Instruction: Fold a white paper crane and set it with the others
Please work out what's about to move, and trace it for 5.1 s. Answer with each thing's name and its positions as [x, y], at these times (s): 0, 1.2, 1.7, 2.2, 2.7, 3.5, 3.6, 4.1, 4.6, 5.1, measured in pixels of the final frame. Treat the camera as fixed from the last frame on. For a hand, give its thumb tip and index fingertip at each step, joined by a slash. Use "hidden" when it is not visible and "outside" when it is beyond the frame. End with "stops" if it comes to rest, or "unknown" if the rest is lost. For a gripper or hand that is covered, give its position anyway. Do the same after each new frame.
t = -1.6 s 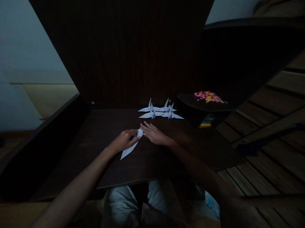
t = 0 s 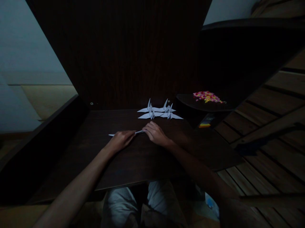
white paper crane: [135, 133] [135, 136] [138, 126] [138, 127] [139, 129] [137, 128] [138, 128] [136, 126] [138, 126] [139, 125]
left hand: [135, 137]/[138, 134] [134, 126]/[131, 129] [135, 130]/[136, 126] [140, 132]/[138, 132] [139, 131]/[138, 136] [138, 130]/[137, 132] [139, 130]/[138, 132] [139, 134]/[136, 128] [138, 132]/[136, 123] [140, 134]/[138, 128]
right hand: [144, 131]/[141, 132] [139, 139]/[134, 134] [140, 132]/[140, 133] [139, 134]/[143, 125] [140, 132]/[142, 134] [138, 136]/[141, 133] [138, 135]/[142, 132] [140, 130]/[140, 129] stops

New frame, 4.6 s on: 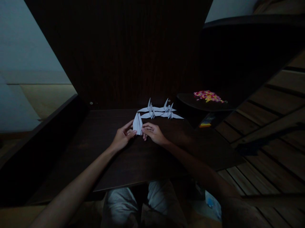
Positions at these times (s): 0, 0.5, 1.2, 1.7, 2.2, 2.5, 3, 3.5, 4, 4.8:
white paper crane: [138, 125] [139, 125] [138, 126] [140, 131] [140, 133] [138, 127] [140, 125] [139, 130] stops
left hand: [138, 132]/[136, 123] [140, 134]/[139, 127] [138, 132]/[135, 125] [141, 133]/[140, 135] [141, 133]/[139, 134] [139, 134]/[134, 120] [139, 133]/[140, 126] [139, 132]/[137, 130] [139, 131]/[137, 129] [140, 132]/[141, 128]
right hand: [141, 130]/[141, 129] [141, 131]/[142, 129] [142, 131]/[143, 124] [141, 132]/[142, 133] [140, 132]/[141, 128] [141, 133]/[142, 123] [143, 130]/[140, 130] [141, 132]/[141, 125] [141, 133]/[140, 126] [141, 131]/[142, 120]

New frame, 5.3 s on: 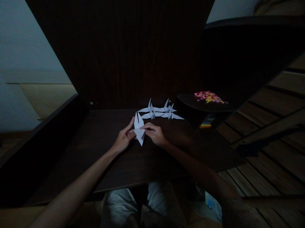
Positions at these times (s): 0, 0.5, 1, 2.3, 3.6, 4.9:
white paper crane: [140, 130] [139, 132] [139, 133] [140, 139] [140, 131] [138, 129]
left hand: [139, 132]/[135, 118] [139, 133]/[136, 120] [141, 134]/[136, 122] [143, 141]/[143, 132] [138, 130]/[137, 129] [136, 130]/[134, 128]
right hand: [143, 130]/[141, 130] [143, 132]/[139, 134] [142, 132]/[144, 125] [145, 134]/[145, 130] [142, 129]/[144, 129] [143, 131]/[141, 129]

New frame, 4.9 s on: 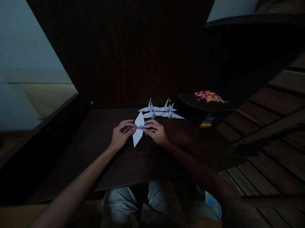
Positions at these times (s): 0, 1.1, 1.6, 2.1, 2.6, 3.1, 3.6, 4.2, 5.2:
left hand: [136, 129]/[134, 127] [136, 130]/[136, 131] [138, 130]/[135, 125] [137, 130]/[137, 125] [140, 135]/[137, 123] stops
right hand: [143, 130]/[142, 128] [143, 130]/[143, 131] [143, 130]/[142, 131] [147, 128]/[147, 130] [142, 129]/[144, 133] [143, 128]/[146, 134] [145, 126]/[147, 131] stops

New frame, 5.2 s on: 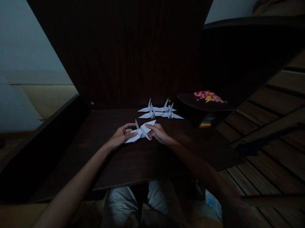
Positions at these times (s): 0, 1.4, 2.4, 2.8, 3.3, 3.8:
white paper crane: [142, 132] hidden [163, 123] [161, 121] stops

